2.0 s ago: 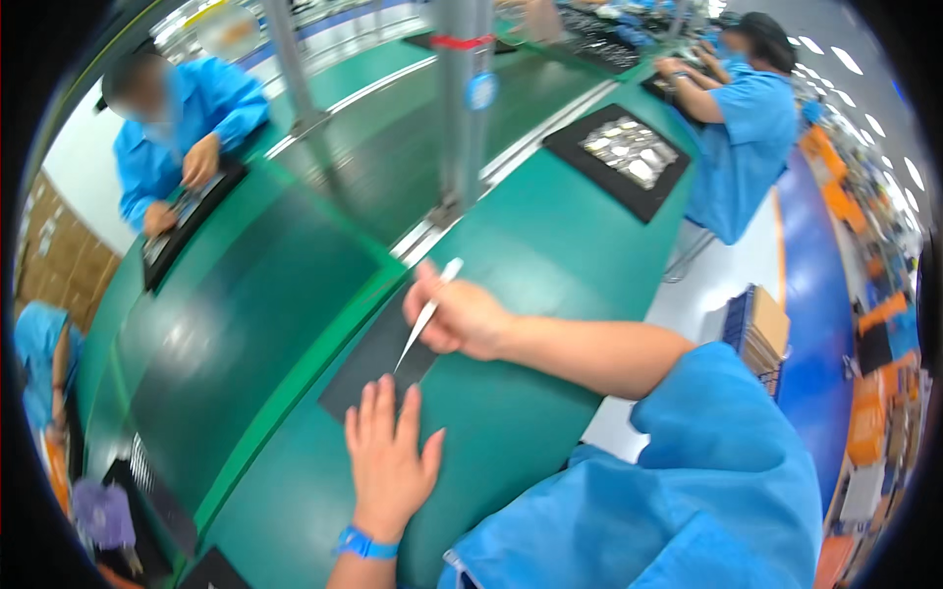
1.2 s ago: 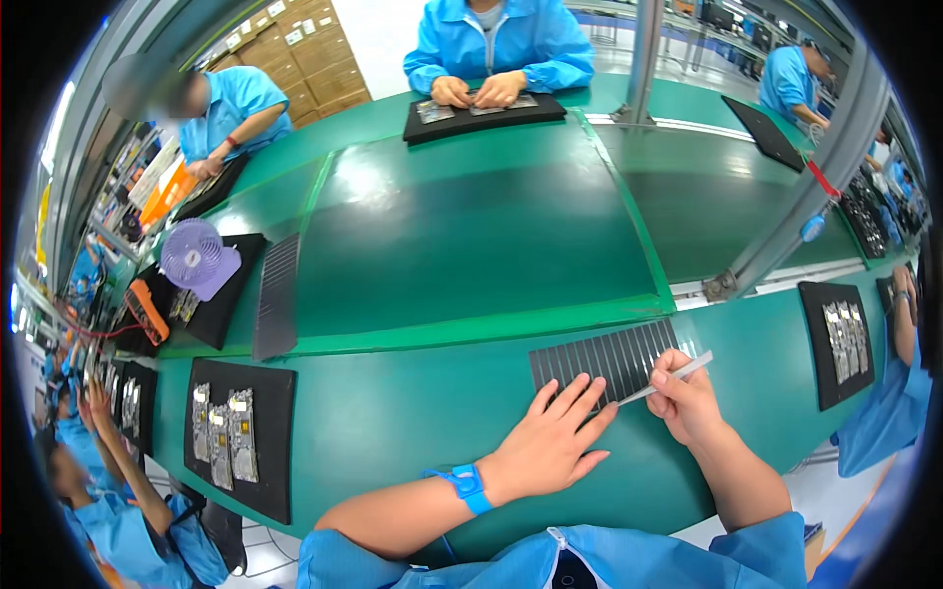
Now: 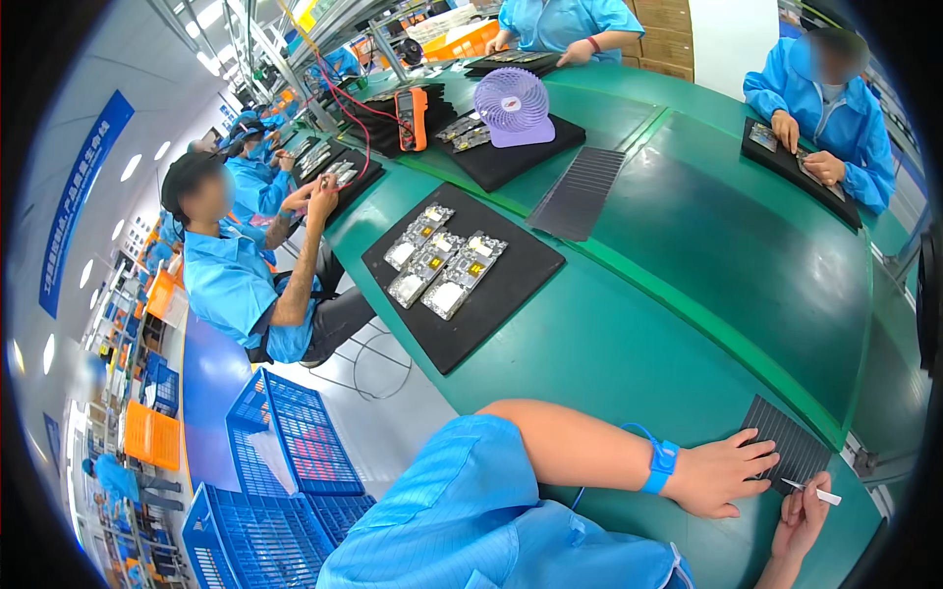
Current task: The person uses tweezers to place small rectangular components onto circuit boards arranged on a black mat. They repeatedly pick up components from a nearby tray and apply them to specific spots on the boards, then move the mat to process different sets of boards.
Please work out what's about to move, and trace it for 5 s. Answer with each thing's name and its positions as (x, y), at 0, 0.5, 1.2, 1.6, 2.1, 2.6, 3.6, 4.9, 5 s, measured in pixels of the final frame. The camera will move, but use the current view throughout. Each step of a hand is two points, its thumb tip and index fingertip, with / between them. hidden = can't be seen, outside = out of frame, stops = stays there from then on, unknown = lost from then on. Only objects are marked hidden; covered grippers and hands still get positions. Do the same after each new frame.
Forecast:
metal tweezers: (812, 492) (822, 474) (821, 481) (822, 479) (819, 485) (811, 505) (806, 499) (717, 358) (717, 358)
left hand: (730, 517)/(766, 481) (731, 517)/(769, 481) (731, 520)/(769, 483) (730, 518)/(766, 481) (729, 519)/(765, 480) (729, 517)/(768, 480) (519, 386)/(529, 342) (281, 293)/(287, 283) (249, 262)/(253, 254)
right hand: (814, 484)/(816, 483) (827, 474)/(824, 461) (832, 479)/(825, 472) (831, 478)/(827, 468) (830, 482)/(823, 477) (834, 476)/(822, 482) (815, 479)/(816, 458) (389, 271)/(401, 254) (350, 218)/(348, 192)

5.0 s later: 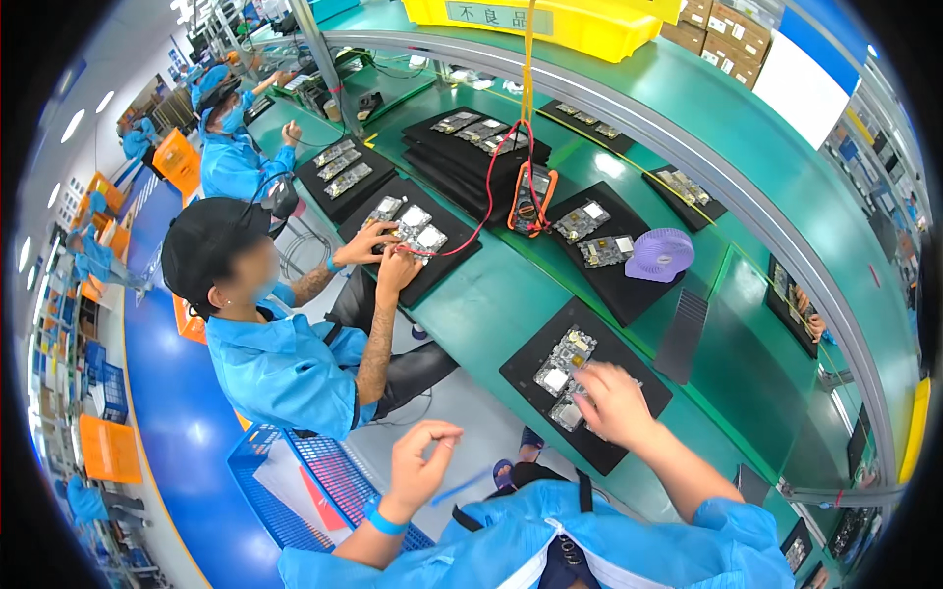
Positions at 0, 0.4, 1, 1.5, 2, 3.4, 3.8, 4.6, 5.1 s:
stack of black mats with circuit boards: (471, 155) (471, 155) (471, 155) (469, 154) (454, 135) (408, 259) (449, 356) outside hidden
left hand: (449, 442)/(457, 434) (380, 177)/(388, 163) (409, 145)/(412, 171) (413, 148)/(424, 168) (393, 145)/(405, 150) (293, 270)/(292, 239) (283, 263)/(310, 254) (761, 545)/(750, 547) (826, 555)/(814, 562)
right hand: (580, 399)/(580, 375) (427, 164)/(442, 140) (557, 149)/(572, 163) (563, 155)/(575, 172) (530, 129)/(541, 146) (497, 178)/(532, 203) (575, 309)/(580, 340) unknown

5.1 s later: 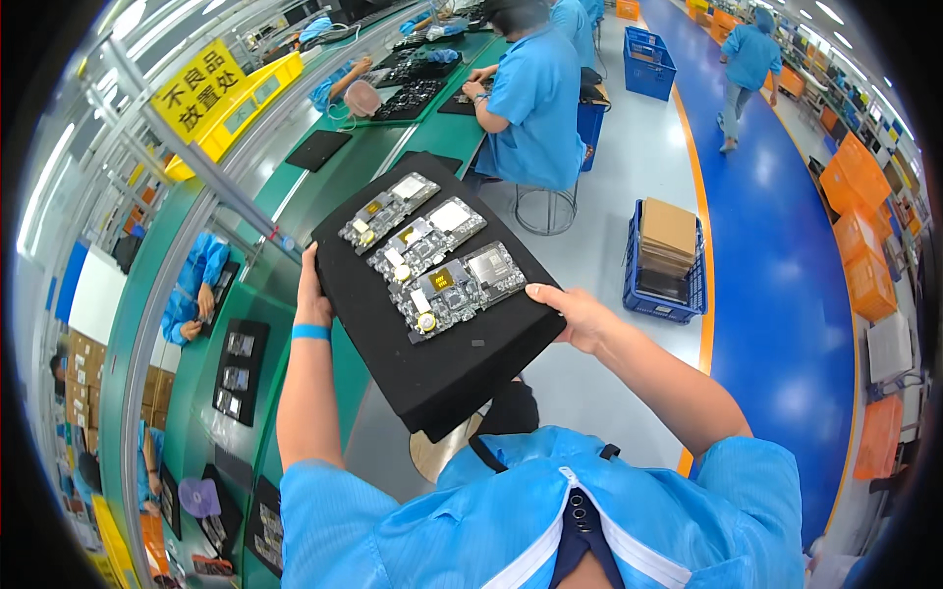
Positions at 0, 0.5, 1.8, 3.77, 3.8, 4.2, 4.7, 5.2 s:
metal tweezers: hidden hidden hidden (407, 207) (408, 204) (462, 191) (417, 231) (369, 276)
stack of black mats with circuit boards: (435, 290) (398, 181) (399, 197) (406, 173) stops
left hand: (316, 241)/(338, 243) (367, 131)/(375, 142) (380, 252)/(395, 275) (335, 478)/(323, 477) (334, 478)/(323, 477) (334, 478)/(325, 479) (346, 483)/(332, 480) (352, 479)/(335, 476)
right hand: (530, 288)/(524, 304) (419, 254)/(434, 257) (458, 175)/(452, 196) (417, 193)/(415, 191) (418, 193)/(417, 192) (470, 169)/(471, 181) (468, 157)/(471, 166) (455, 162)/(447, 160)

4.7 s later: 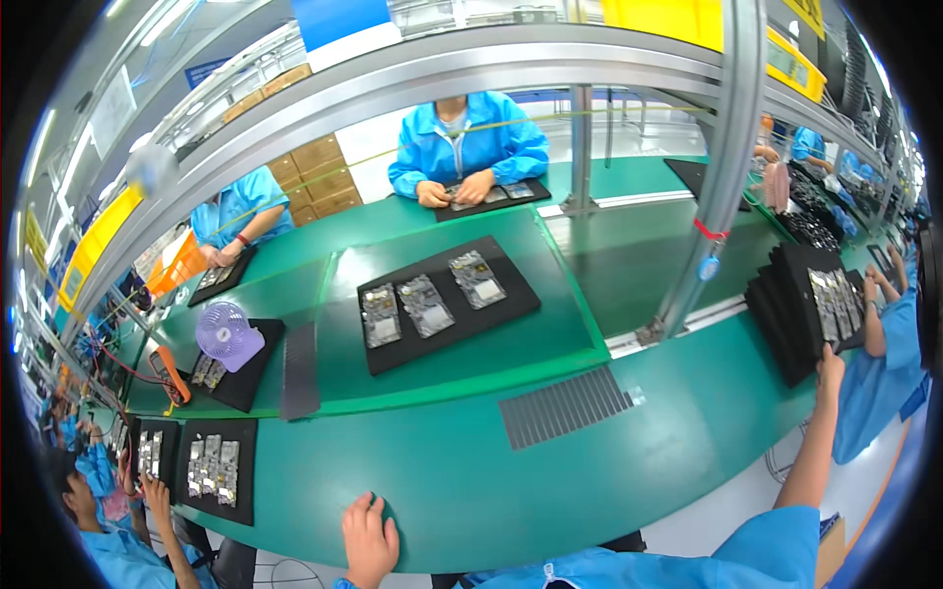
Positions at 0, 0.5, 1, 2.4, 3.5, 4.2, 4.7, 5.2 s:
metal tweezers: (805, 373) (754, 362) (679, 345) (629, 445) (684, 439) (593, 410) (594, 411) (692, 369)
sheet of black adhesive strips: (566, 406) (566, 406) (566, 406) (614, 422) (642, 416) stops
black mat with three circuit boards: (442, 302) (442, 302) (442, 302) (485, 404) (496, 446) stops
left hand: (387, 524)/(378, 503) (401, 531)/(388, 507) (424, 508)/(408, 489) (432, 486)/(431, 462) (306, 584)/(290, 558) (665, 486)/(659, 459) (660, 488)/(659, 460) (663, 451)/(651, 412)
right hand: (828, 347)/(821, 358) (842, 343)/(832, 333) (678, 333)/(669, 336) (612, 461)/(622, 442) (677, 424)/(675, 402) (608, 429)/(604, 414) (598, 432)/(593, 409) (684, 360)/(683, 367)

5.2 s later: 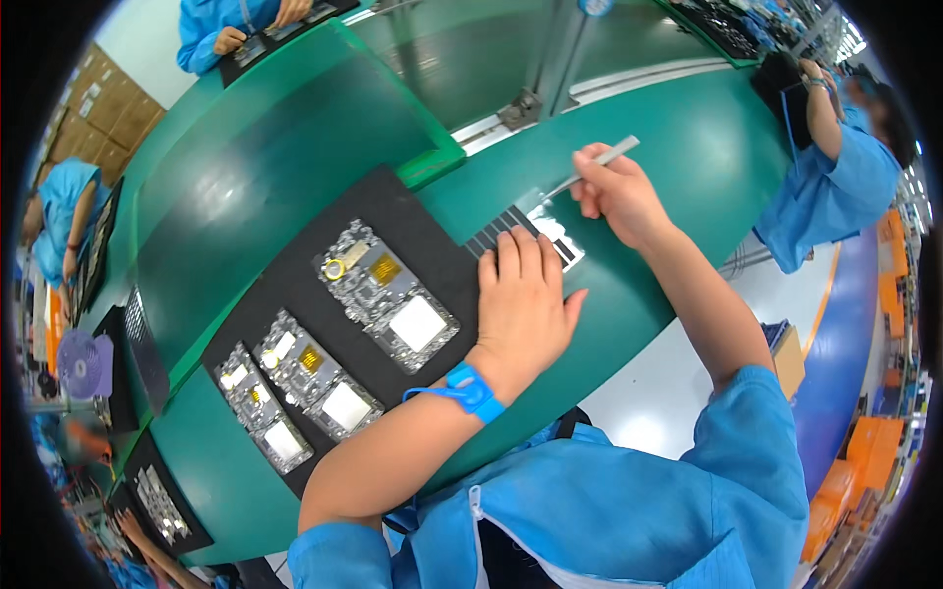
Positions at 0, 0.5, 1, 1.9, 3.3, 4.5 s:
metal tweezers: (592, 166) (555, 165) (557, 162) hidden (453, 291) (580, 178)
left hand: (576, 290)/(542, 237) (563, 278)/(530, 225) (568, 276)/(535, 221) (488, 395)/(434, 341) (487, 396)/(435, 345) (520, 389)/(484, 327)
right hand: (578, 154)/(577, 165) (529, 162)/(544, 170) (543, 153)/(551, 158) unknown

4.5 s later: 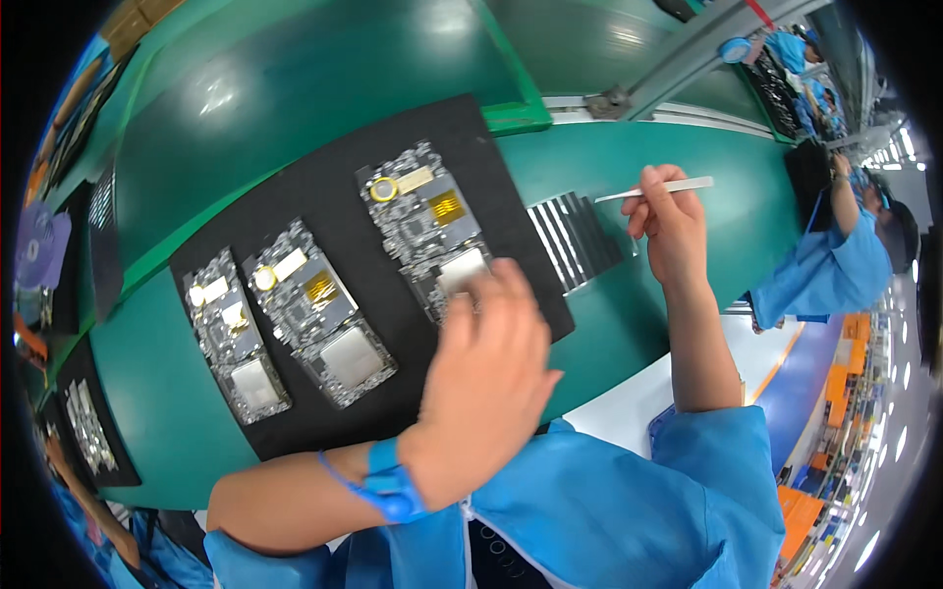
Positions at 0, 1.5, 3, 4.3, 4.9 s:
metal tweezers: (656, 188) (415, 317) (417, 329) (407, 352) (661, 233)
left hand: (545, 373)/(533, 301) (424, 425)/(377, 374) (433, 420)/(380, 378) (415, 421)/(375, 378) (421, 409)/(375, 356)
right hand: (647, 175)/(647, 184) (383, 311)/(418, 304) (388, 310)/(423, 313) (369, 348)/(397, 343) (663, 214)/(659, 222)

